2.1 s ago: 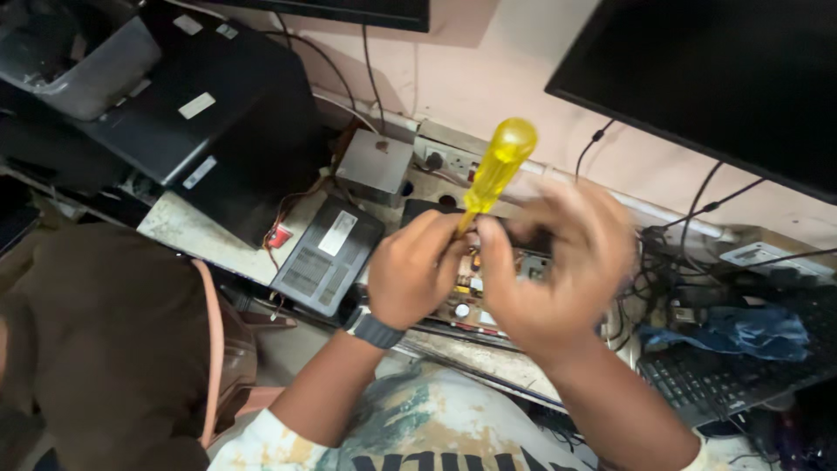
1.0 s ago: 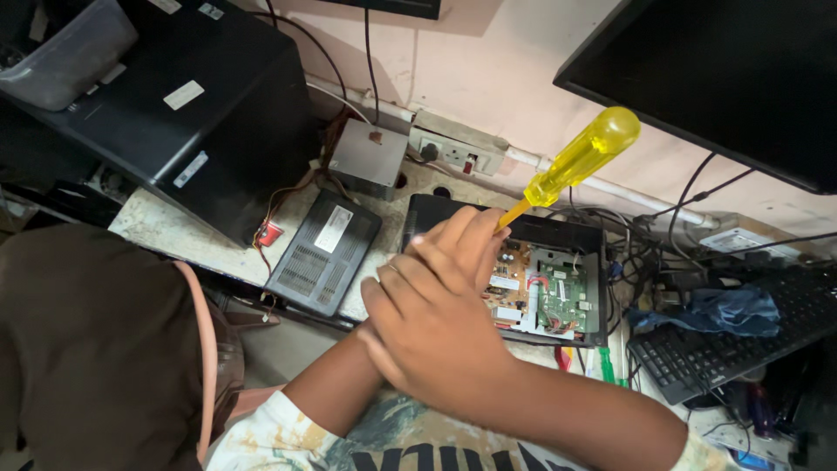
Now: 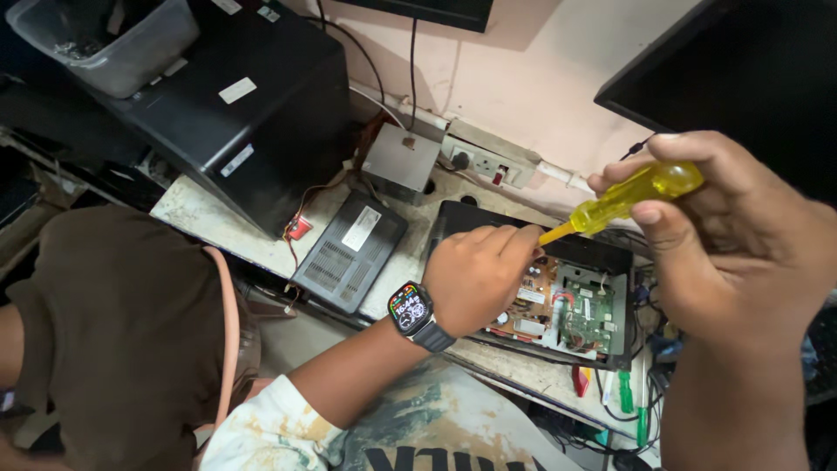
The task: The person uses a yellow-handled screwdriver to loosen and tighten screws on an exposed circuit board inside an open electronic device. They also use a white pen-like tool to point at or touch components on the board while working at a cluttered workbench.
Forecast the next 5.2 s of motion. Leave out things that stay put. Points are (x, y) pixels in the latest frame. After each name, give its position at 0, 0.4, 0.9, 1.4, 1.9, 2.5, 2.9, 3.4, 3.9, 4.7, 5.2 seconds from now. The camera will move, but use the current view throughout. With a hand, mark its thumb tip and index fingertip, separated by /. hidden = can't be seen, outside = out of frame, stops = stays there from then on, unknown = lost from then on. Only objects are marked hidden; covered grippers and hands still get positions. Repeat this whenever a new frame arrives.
yellow-handled screwdriver: (570, 228) (572, 226) (573, 233) (556, 215) (565, 222) (569, 230) (652, 253) (725, 359) (794, 429) (656, 377) (634, 353)
left hand: (530, 254)/(533, 237) (526, 253)/(534, 230) (496, 267)/(498, 237) (455, 284)/(452, 269) (453, 282)/(448, 267) (451, 286)/(451, 273) (450, 284)/(450, 271) (516, 302)/(515, 261) (543, 311)/(536, 249) (543, 308)/(539, 256) (525, 300)/(525, 253)
right hand: (644, 184)/(659, 135) (642, 186)/(661, 138) (628, 202)/(625, 221) (560, 179)/(581, 215) (571, 180)/(576, 224) (591, 199)/(605, 244) (829, 255)/(794, 305) outside/(825, 451) outside (608, 406)/(616, 395) (633, 394)/(615, 371)

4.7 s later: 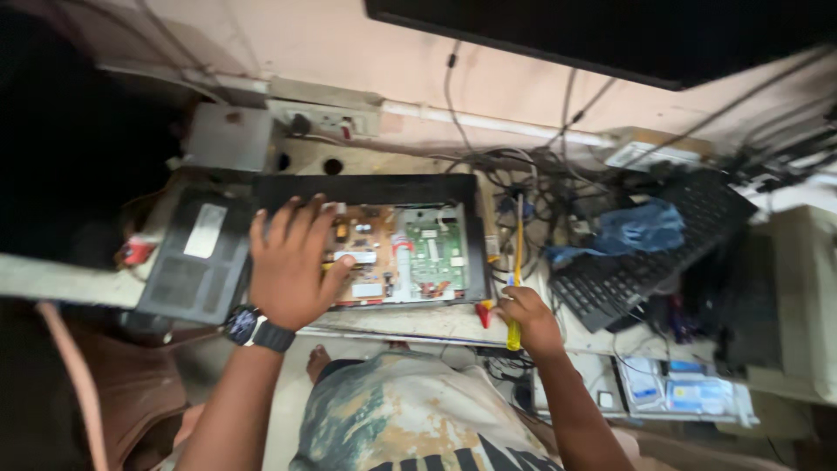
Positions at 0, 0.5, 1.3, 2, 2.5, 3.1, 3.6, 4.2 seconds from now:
yellow-handled screwdriver: (517, 277) (509, 258) (393, 245) stops
left hand: (352, 259)/(330, 206) (331, 257)/(314, 208) (343, 255)/(326, 201) (336, 259)/(319, 198) (342, 257)/(321, 201) stops
right hand: (498, 316)/(501, 304) (527, 294)/(506, 279) (263, 387)/(251, 317) (310, 307)/(313, 257) (445, 237)/(462, 220) stops

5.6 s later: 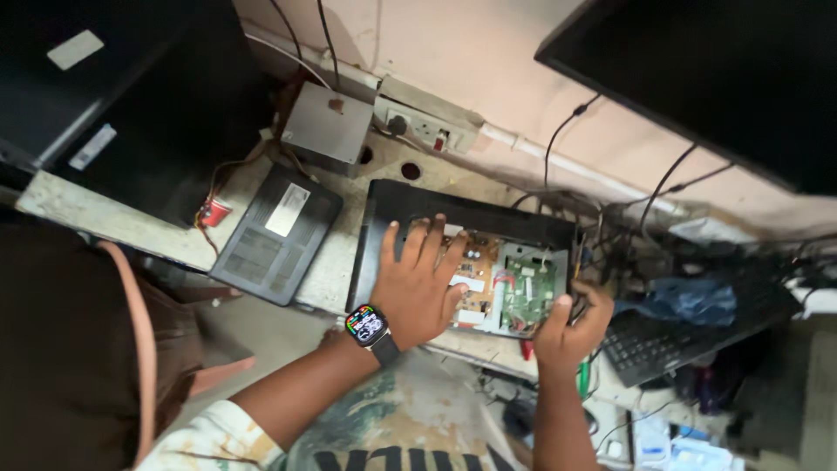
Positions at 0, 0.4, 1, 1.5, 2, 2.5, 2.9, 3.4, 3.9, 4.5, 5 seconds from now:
white and blue toothbrush: hidden hidden hidden hidden hidden hidden (575, 347) (577, 347) (586, 342) (525, 341) (499, 329)
left hand: (463, 290)/(459, 231) (463, 292)/(465, 237) (461, 294)/(460, 235) (485, 328)/(477, 245) (497, 333)/(491, 252) (494, 325)/(485, 253) (494, 320)/(486, 252) (493, 317)/(481, 251) (490, 311)/(479, 246) (437, 280)/(438, 235) (407, 293)/(417, 252)
right hand: (564, 295)/(576, 283) (559, 307)/(574, 297) (554, 300)/(568, 291) (566, 319)/(579, 304) (565, 342)/(568, 340) (560, 344)/(563, 338) (559, 350)/(569, 347) (559, 343)/(571, 342) (580, 346)/(582, 334) (526, 386)/(527, 343) (496, 380)/(507, 336)

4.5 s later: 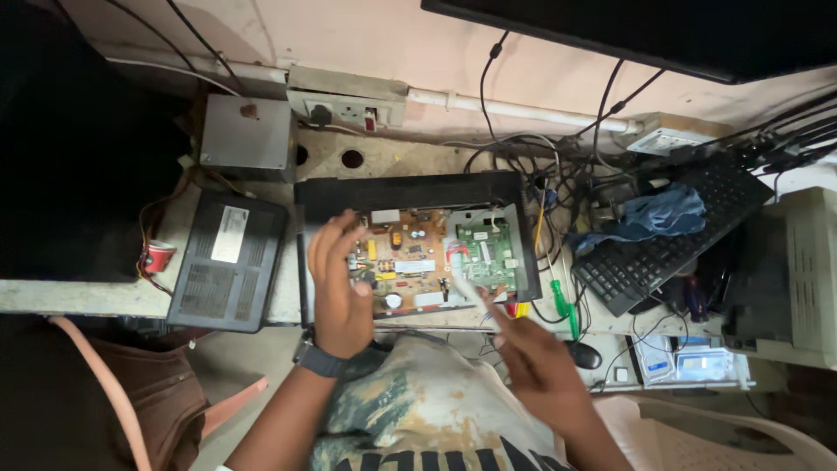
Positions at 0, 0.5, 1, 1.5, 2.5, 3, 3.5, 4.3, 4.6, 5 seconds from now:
white and blue toothbrush: (485, 306) (459, 307) (435, 289) (461, 280) (462, 237) (472, 230) (464, 212) (472, 242) (477, 238) (432, 241)
left hand: (364, 279)/(360, 227) (335, 303)/(343, 252) (324, 304)/(337, 255) (326, 294)/(339, 250) (320, 292)/(316, 247) (317, 288)/(319, 244) (313, 290)/(319, 245) (311, 295)/(321, 247) (311, 294)/(322, 246) (309, 286)/(322, 243)
right hand: (505, 347)/(494, 304) (468, 354)/(467, 307) (459, 303)/(444, 286) (492, 299)/(478, 278) (480, 251)/(468, 234) (492, 239)/(477, 219) (484, 217)/(471, 199) (490, 255)/(480, 235) (487, 251)/(484, 234) (452, 250)/(445, 235)

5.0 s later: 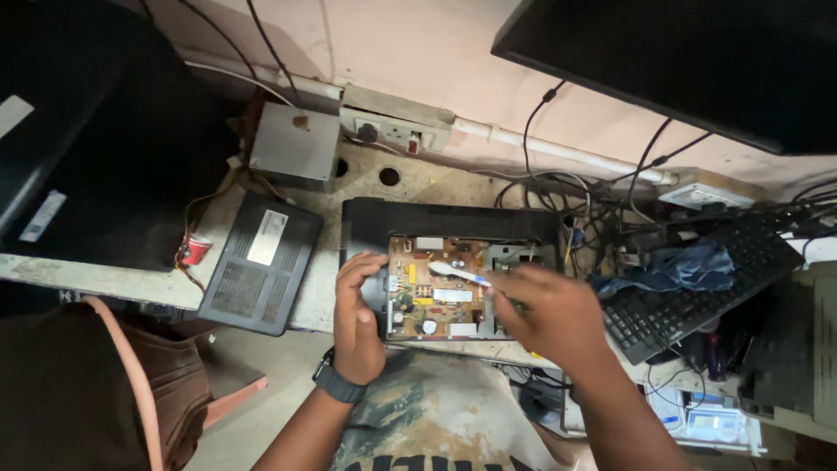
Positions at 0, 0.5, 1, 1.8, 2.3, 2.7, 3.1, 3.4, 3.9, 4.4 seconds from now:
white and blue toothbrush: (480, 280) (457, 266) (445, 268) (458, 268) (466, 267) (444, 278) (441, 253) (438, 256) (455, 279) (455, 314)
left hand: (365, 309)/(376, 267) (369, 305)/(378, 265) (367, 302)/(378, 264) (368, 302)/(382, 262) (365, 295)/(380, 262) (370, 288)/(376, 262) (363, 287)/(370, 262) (360, 289)/(367, 261) (360, 293)/(363, 263) (358, 295)/(368, 265)
right hand: (498, 291)/(493, 276) (473, 285)/(464, 265) (457, 289)/(449, 266) (468, 290)/(465, 278) (479, 287)/(475, 273) (467, 287)/(454, 265) (459, 270)/(446, 250) (458, 264)/(447, 256) (492, 299)/(459, 268) (485, 334)/(463, 310)

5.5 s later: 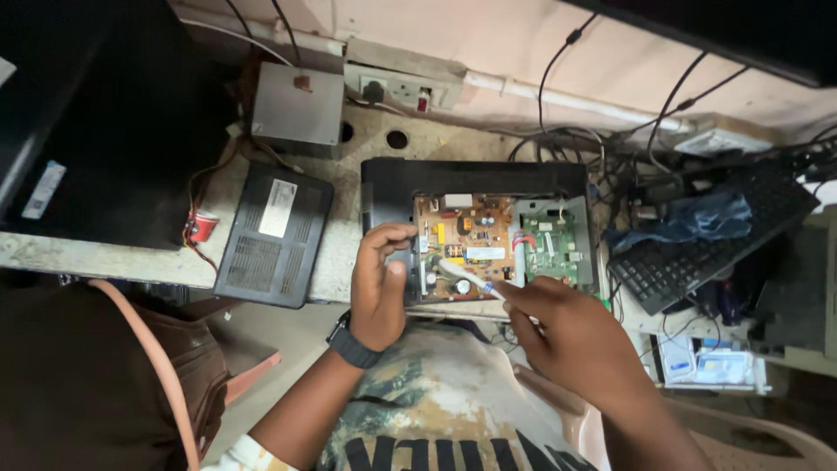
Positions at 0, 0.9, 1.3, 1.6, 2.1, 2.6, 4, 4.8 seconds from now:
white and blue toothbrush: (488, 287) (478, 345) (476, 322) (484, 308) (485, 326) (491, 345) (487, 361) (494, 329)
left hand: (399, 262)/(402, 232) (391, 264)/(402, 236) (392, 263)/(402, 237) (388, 263)/(400, 235) stops
right hand: (516, 318)/(492, 282) (488, 372)/(483, 341) (499, 348)/(483, 316) (510, 334)/(490, 303) (506, 347)/(497, 323) (498, 365)/(500, 343) (490, 383)/(490, 355) (505, 344)/(505, 327)

